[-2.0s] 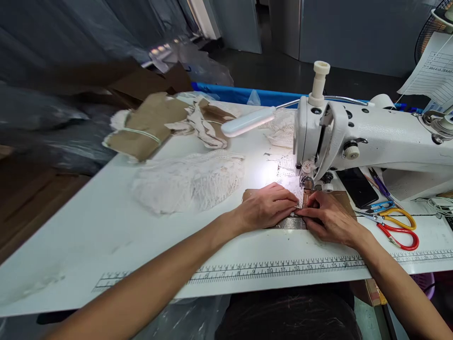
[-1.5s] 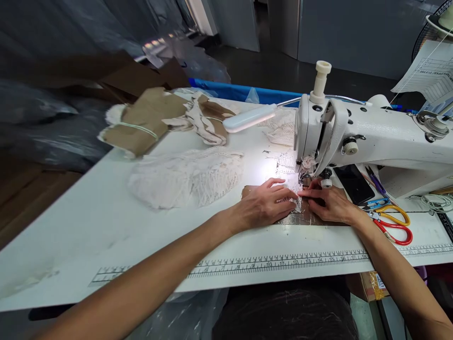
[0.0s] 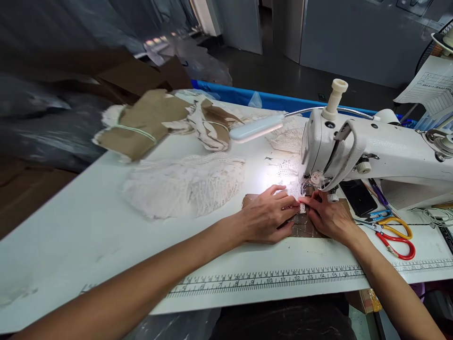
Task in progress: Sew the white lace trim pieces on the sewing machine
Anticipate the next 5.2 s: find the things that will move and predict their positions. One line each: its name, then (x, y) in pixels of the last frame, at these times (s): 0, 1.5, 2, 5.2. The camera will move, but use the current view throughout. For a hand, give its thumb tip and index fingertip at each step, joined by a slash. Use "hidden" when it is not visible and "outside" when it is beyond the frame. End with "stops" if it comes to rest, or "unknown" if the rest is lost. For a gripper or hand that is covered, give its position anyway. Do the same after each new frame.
white lace piece: (293, 194) (285, 194) (285, 194) (274, 204)
left hand: (293, 219)/(297, 214) (297, 208)/(298, 198) (296, 204)/(297, 189) (296, 192)/(300, 188)

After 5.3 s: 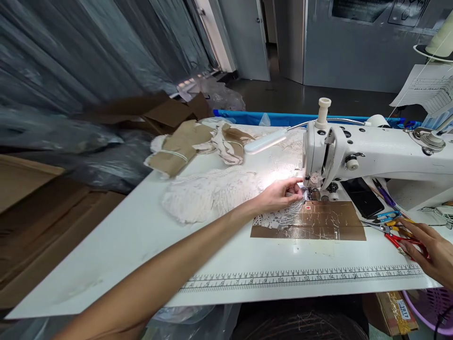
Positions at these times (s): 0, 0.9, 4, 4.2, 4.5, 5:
scissors with red and yellow handles: (395, 235) (333, 214) (385, 238) stops
white lace piece: hidden hidden (253, 210) (291, 234) (290, 229) (294, 245)
right hand: (402, 238)/(393, 220) (324, 217)/(333, 205) unknown

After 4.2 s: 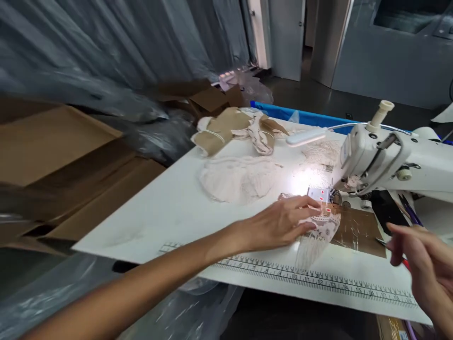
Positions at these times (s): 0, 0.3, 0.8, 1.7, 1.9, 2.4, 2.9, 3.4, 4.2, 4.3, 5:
white lace piece: (315, 233) (312, 228) (318, 245) (336, 221) (335, 221) (311, 220) stops
left hand: (313, 218)/(319, 217) (302, 199)/(298, 199) (319, 229)/(322, 231) (322, 228)/(326, 216) (322, 230)/(325, 216) (317, 214)/(312, 195) (310, 209)/(306, 191) stops

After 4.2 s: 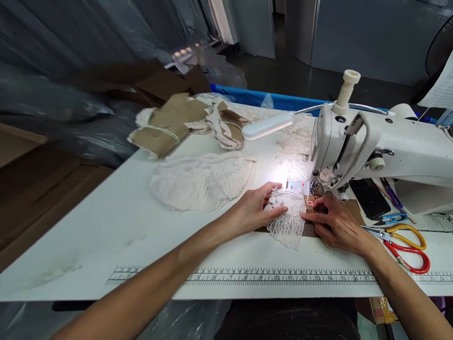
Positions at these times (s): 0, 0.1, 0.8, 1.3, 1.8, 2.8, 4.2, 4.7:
white lace piece: (287, 216) (287, 216) (287, 216) (293, 217) (295, 216) (298, 208) (300, 207) (301, 199)
left hand: (286, 206)/(283, 190) (287, 205)/(283, 189) (285, 208)/(282, 187) (299, 211)/(303, 204) (302, 211)/(302, 198) (304, 206)/(306, 196) (305, 203)/(307, 195) (303, 187)/(304, 182)
right hand: (313, 223)/(298, 217) (313, 223)/(298, 217) (314, 222)/(299, 217) (313, 222)/(300, 218) (313, 221)/(301, 216) (315, 216)/(304, 209) (317, 210)/(306, 200) (323, 207)/(315, 198)

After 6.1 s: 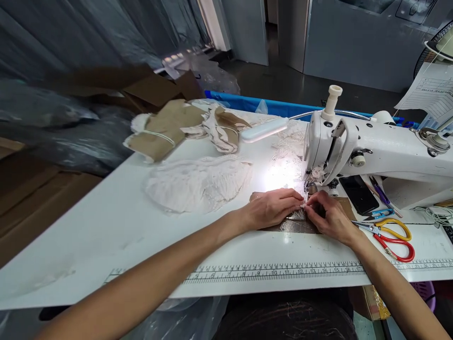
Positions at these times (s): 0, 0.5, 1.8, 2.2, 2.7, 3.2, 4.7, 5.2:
white lace piece: (292, 194) (296, 195) (296, 198) (295, 192) (294, 193) (292, 193) (287, 191) (286, 172)
left hand: (299, 206)/(302, 205) (298, 206)/(303, 207) (293, 220)/(299, 220) (293, 222)/(297, 218) (293, 220)/(299, 211) (292, 216)/(302, 205) (298, 207)/(301, 190) (300, 186)/(305, 181)
right hand: (306, 210)/(305, 209) (309, 223)/(296, 218) (313, 212)/(299, 205) (312, 212)/(299, 205) (311, 207)/(300, 197) (311, 209)/(301, 200) (321, 202)/(317, 199) (320, 207)/(316, 199)

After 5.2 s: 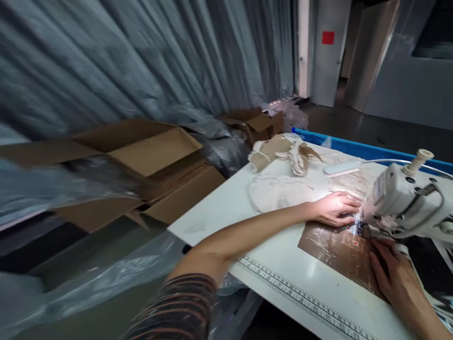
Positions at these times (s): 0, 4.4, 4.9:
white lace piece: hidden (356, 273) (340, 325)
left hand: (354, 222)/(359, 217) (346, 245)/(344, 245) (349, 290)/(353, 297)

